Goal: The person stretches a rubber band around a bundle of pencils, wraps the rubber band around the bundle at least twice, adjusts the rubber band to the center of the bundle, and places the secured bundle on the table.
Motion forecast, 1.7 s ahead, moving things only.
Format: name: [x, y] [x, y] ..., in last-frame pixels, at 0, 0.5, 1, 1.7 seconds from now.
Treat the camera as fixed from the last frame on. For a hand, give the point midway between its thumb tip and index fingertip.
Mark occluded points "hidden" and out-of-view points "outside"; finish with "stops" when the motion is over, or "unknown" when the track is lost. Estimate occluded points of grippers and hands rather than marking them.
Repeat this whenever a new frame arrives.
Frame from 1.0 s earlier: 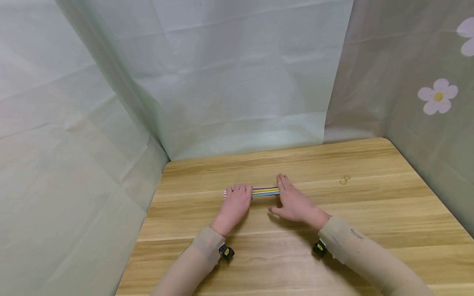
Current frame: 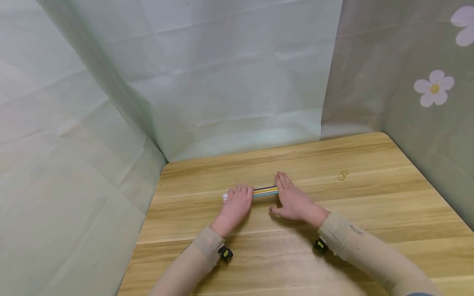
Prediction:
right hand: [264, 193] [264, 193] [263, 194] [275, 192]

